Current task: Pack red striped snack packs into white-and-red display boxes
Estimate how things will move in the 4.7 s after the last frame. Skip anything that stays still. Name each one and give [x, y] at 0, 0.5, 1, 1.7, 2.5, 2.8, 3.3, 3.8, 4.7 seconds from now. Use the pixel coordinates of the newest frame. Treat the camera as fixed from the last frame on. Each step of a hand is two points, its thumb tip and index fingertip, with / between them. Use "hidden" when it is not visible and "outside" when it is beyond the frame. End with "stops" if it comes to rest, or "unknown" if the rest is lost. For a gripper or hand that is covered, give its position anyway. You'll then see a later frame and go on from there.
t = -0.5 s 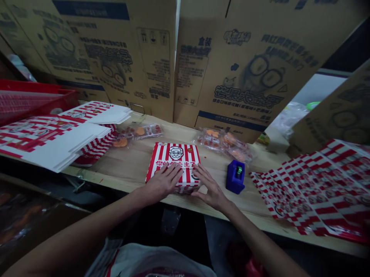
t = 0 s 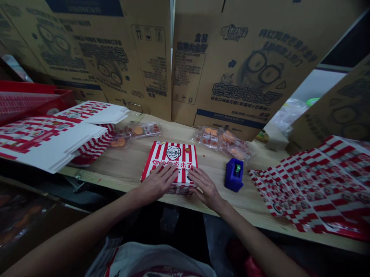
red-and-white striped display box: [172, 163] [171, 162] [171, 161] [171, 162] [172, 153] stops
left hand: [172, 185]/[178, 172] [197, 184]/[200, 175] [188, 186]/[197, 180] [165, 184]/[169, 180] [168, 169]/[171, 166] stops
right hand: [191, 190]/[188, 175] [189, 187]/[202, 167] [190, 187]/[197, 169] [187, 187]/[183, 178] [184, 170]/[181, 166] [198, 175]/[202, 164] [238, 175]/[238, 180] [238, 185]/[235, 187] [169, 170]/[172, 172]

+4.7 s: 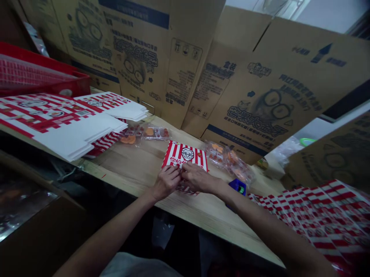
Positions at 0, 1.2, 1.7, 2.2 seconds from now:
red-and-white striped display box: [186, 162] [185, 164] [181, 170] outside
left hand: [181, 178]/[183, 177] [179, 181]/[184, 175] [163, 170]/[165, 171] [204, 260]/[207, 235]
right hand: [182, 180]/[184, 182] [194, 166]/[196, 160] unknown

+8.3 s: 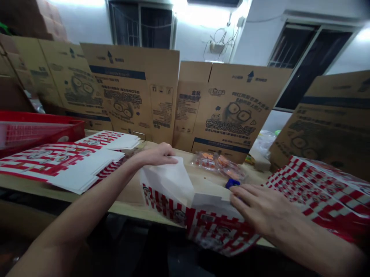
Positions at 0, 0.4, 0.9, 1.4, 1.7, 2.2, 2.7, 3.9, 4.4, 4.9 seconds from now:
red-and-white folding display box: [194, 209] [203, 210] [204, 210] [200, 214] [200, 213] [204, 211] [204, 212] [205, 216] [211, 211] [213, 217]
left hand: [178, 161]/[166, 164] [201, 162]/[194, 166] [204, 157]/[199, 158] [176, 197]/[165, 178] [181, 199]/[175, 175] [185, 201]/[180, 175] [187, 203]/[185, 176] [187, 194]/[183, 177] [191, 191]/[191, 173] [202, 210]/[201, 187]

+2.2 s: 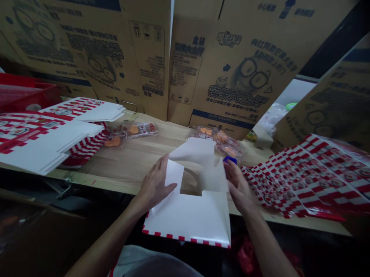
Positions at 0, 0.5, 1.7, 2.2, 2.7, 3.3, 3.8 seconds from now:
red-and-white folding display box: [191, 199] [191, 199] [188, 206] [195, 205] [194, 208] [195, 208] [198, 209]
left hand: [173, 181]/[168, 154] [176, 182]/[174, 154] [176, 174]/[174, 155] [179, 172]/[181, 152] [191, 193]/[193, 168] [187, 193]/[189, 166] [184, 184]/[187, 164]
right hand: [225, 178]/[231, 160] [203, 186]/[216, 161] [199, 192]/[188, 166] [197, 180]/[191, 160] [192, 166]/[191, 167] [199, 193]/[193, 164] [202, 196]/[194, 166]

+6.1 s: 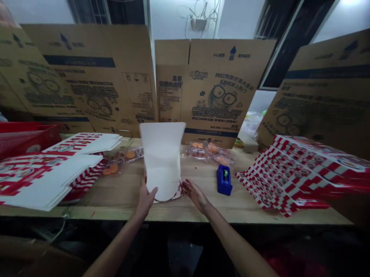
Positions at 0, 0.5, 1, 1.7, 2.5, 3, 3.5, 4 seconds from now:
bunch of red striped snack packs: [315, 160] [315, 160] [319, 161] [320, 165] [196, 197] [198, 195] [192, 195] [192, 196]
right hand: [187, 185]/[179, 180] [204, 192]/[208, 174] unknown

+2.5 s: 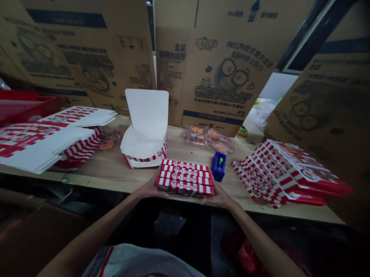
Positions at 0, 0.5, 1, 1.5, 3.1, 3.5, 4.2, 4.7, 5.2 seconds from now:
bunch of red striped snack packs: [185, 178] [187, 177] [180, 177] [181, 178] [149, 146] [149, 152] [150, 155] [155, 154] [153, 153]
left hand: [169, 196]/[167, 165] [172, 189]/[166, 161] [171, 190]/[164, 160] [171, 192]/[164, 163] [126, 139]/[129, 139] [132, 165]/[141, 168] [134, 163]/[155, 163] [130, 162]/[155, 163] [136, 162]/[139, 163]
right hand: [202, 203]/[205, 169] [203, 197]/[207, 164] [191, 190]/[183, 161] [192, 190]/[183, 164] [155, 147]/[149, 138] [156, 155]/[150, 143] [147, 158]/[146, 145] [144, 137]/[149, 149] [143, 138]/[148, 145]

